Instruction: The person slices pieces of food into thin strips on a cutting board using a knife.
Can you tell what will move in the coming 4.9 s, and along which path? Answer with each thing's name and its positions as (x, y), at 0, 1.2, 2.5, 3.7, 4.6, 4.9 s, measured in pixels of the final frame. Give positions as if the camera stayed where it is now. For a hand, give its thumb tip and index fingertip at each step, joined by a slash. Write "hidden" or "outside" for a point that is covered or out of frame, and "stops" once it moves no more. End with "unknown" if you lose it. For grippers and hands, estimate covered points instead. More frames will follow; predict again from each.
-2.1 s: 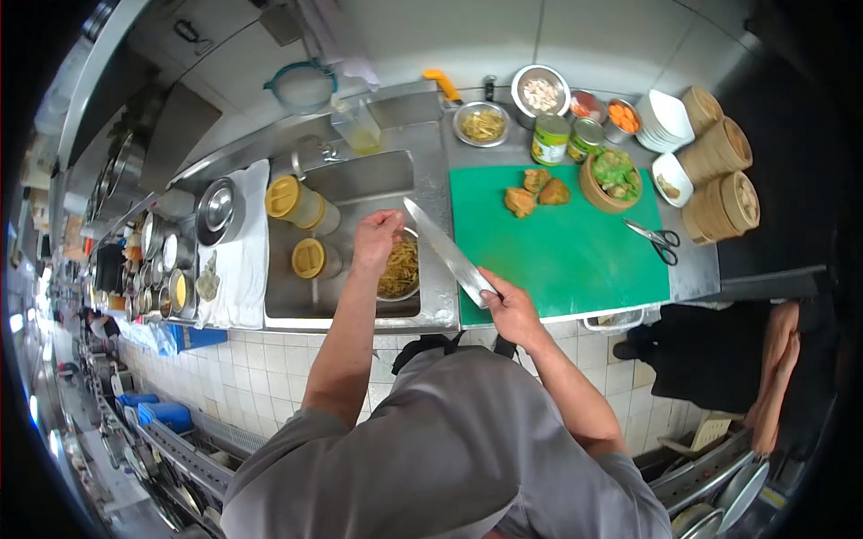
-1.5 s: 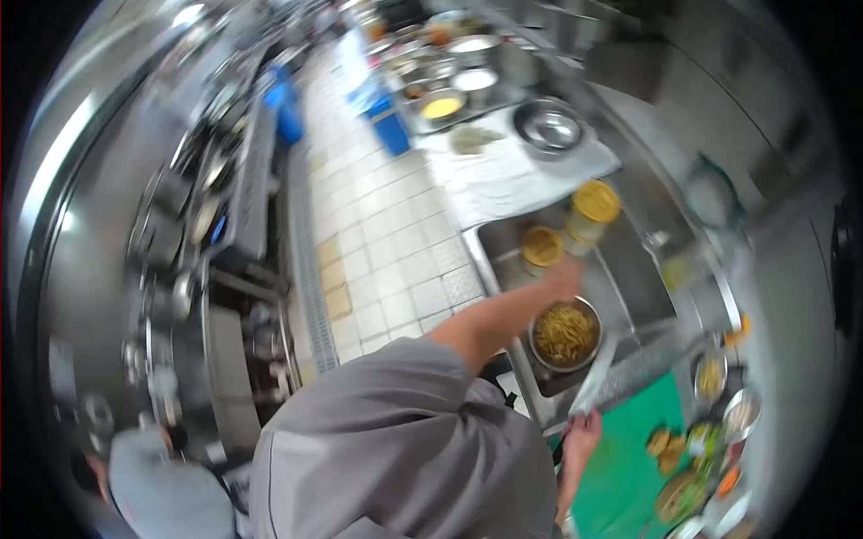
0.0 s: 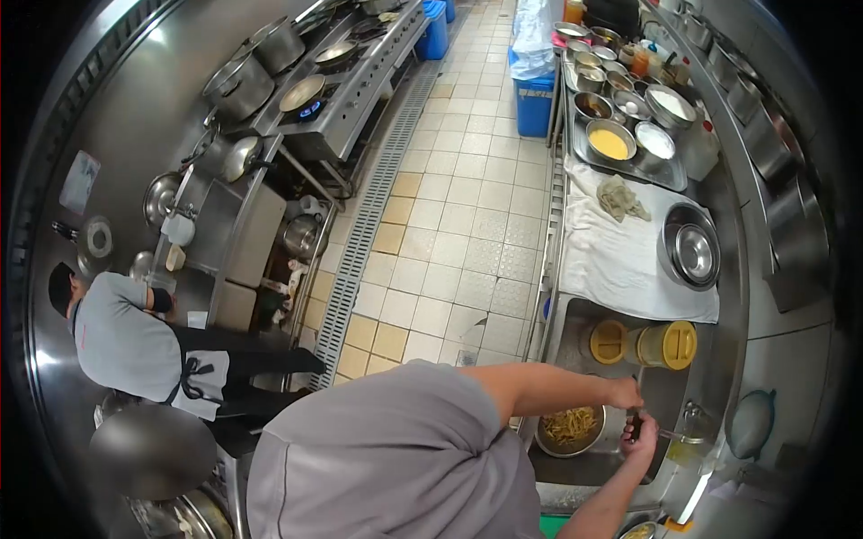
long kitchen knife: (661, 433) (537, 537) outside outside outside outside
left hand: (642, 403)/(633, 405) (644, 445)/(656, 438) outside outside outside outside
right hand: (641, 407)/(637, 412) outside outside outside outside outside

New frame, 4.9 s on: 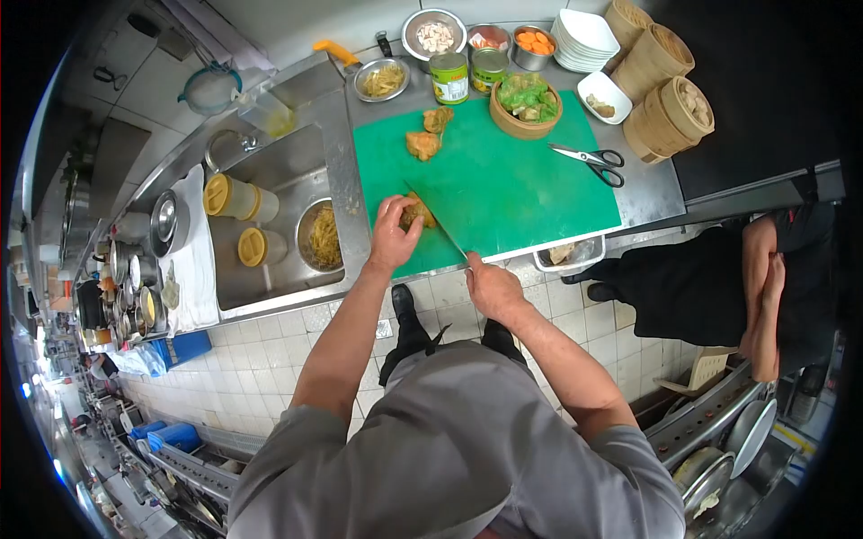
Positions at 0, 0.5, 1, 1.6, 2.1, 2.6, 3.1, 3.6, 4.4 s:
long kitchen knife: (442, 229) (457, 240) (452, 242) (450, 238) (450, 238) (455, 239) (453, 250) stops
right hand: (473, 272)/(476, 257) (490, 292)/(489, 275) (491, 298)/(489, 274) (484, 284)/(480, 269) (478, 279)/(478, 268) (487, 289)/(488, 276) (487, 302)/(486, 288) (477, 293)/(476, 280) (487, 298)/(485, 282)

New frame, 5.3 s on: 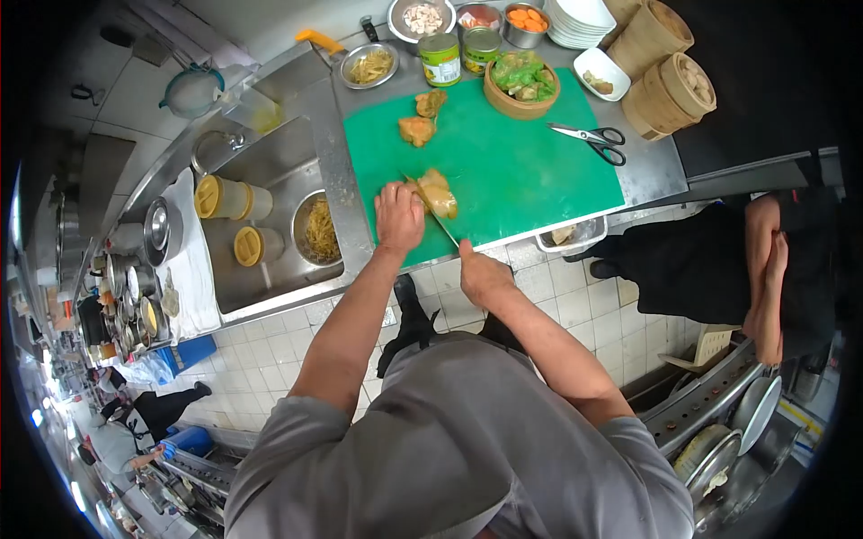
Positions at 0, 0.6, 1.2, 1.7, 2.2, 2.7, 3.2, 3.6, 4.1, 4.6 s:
long kitchen knife: (441, 222) (455, 231) (450, 238) (432, 218) (434, 219) (444, 232) stops
right hand: (473, 266)/(470, 254) (491, 282)/(487, 266) (492, 292)/(489, 276) (465, 259)/(462, 247) (470, 263)/(468, 254) (486, 285)/(482, 269) (473, 276)/(470, 260) (480, 283)/(476, 271) stops

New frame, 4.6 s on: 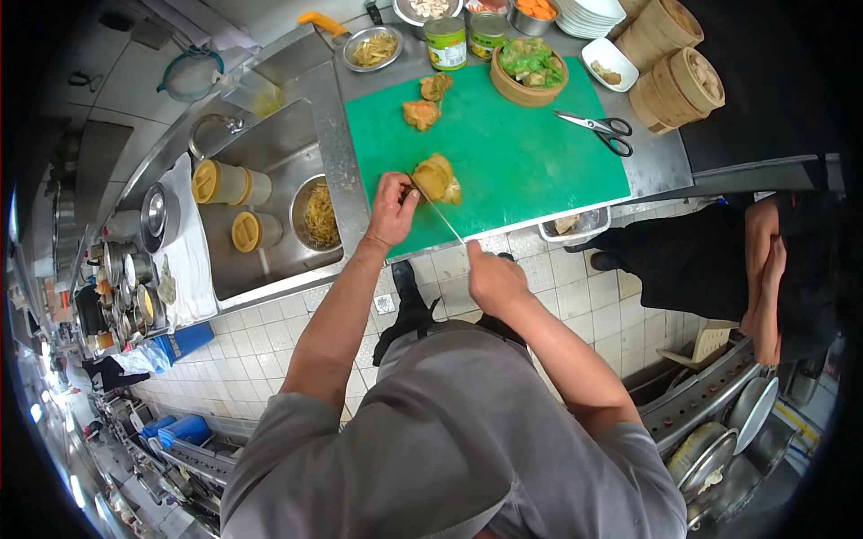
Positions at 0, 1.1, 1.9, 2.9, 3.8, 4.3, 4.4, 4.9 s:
long kitchen knife: (444, 218) (453, 219) (443, 220) (444, 217) (452, 235) (442, 221) (444, 220) (448, 229)
right hand: (482, 268)/(478, 253) (491, 271)/(488, 254) (483, 271)/(480, 256) (479, 267)/(480, 256) (489, 284)/(486, 270) (478, 265)/(477, 253) (479, 266)/(479, 255) (491, 280)/(486, 266)

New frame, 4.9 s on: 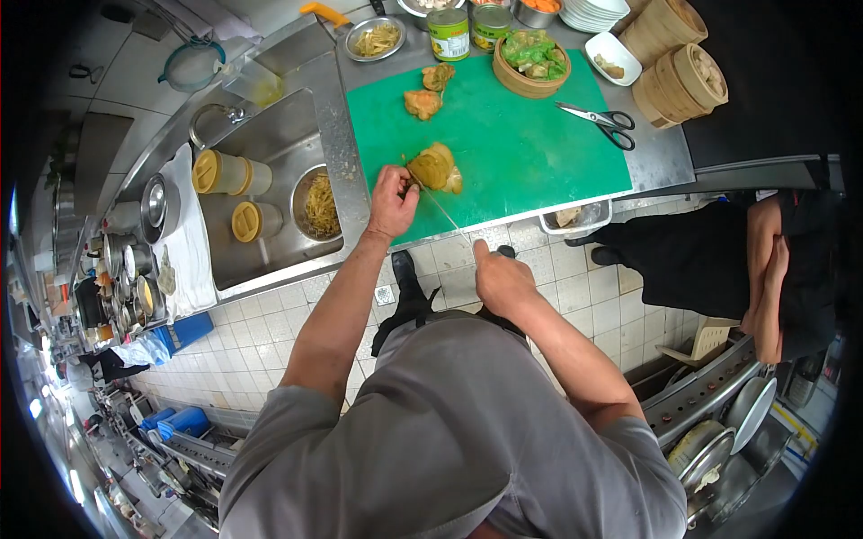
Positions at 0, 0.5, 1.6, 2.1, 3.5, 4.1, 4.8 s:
right hand: (491, 270)/(486, 255) (479, 261)/(476, 246) (486, 261)/(486, 248) (477, 254)/(479, 244) (481, 264)/(477, 250) (483, 254)/(482, 244) (495, 269)/(498, 258)

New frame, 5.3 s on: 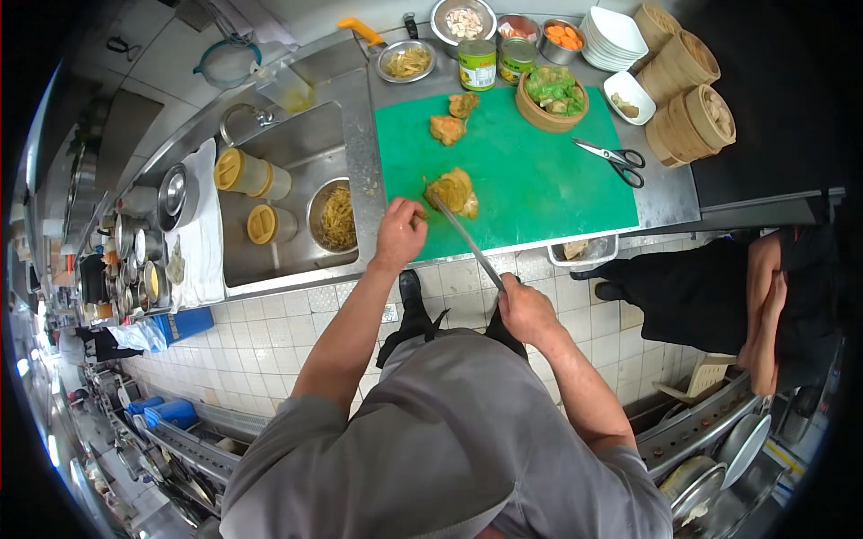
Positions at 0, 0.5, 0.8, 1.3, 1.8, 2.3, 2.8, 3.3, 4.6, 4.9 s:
long kitchen knife: (475, 247) (468, 252) (465, 257) (463, 253) (458, 251) (464, 272) (493, 258) (431, 226) (409, 218) (406, 216)
left hand: (420, 217)/(420, 208) (409, 230)/(407, 223) (416, 226)/(403, 217) (418, 229)/(393, 209) (418, 230)/(389, 201) (415, 227)/(389, 197) (413, 240)/(405, 229) (414, 231)/(411, 222) (405, 227)/(407, 224) (404, 225)/(406, 222)
right hand: (505, 295)/(511, 288) (492, 287)/(491, 281) (487, 286)/(480, 257) (485, 279)/(479, 249) (484, 275)/(473, 248) (496, 294)/(483, 268) (532, 292)/(523, 281) (464, 256)/(462, 245) (442, 253)/(441, 242) (438, 250)/(437, 238)

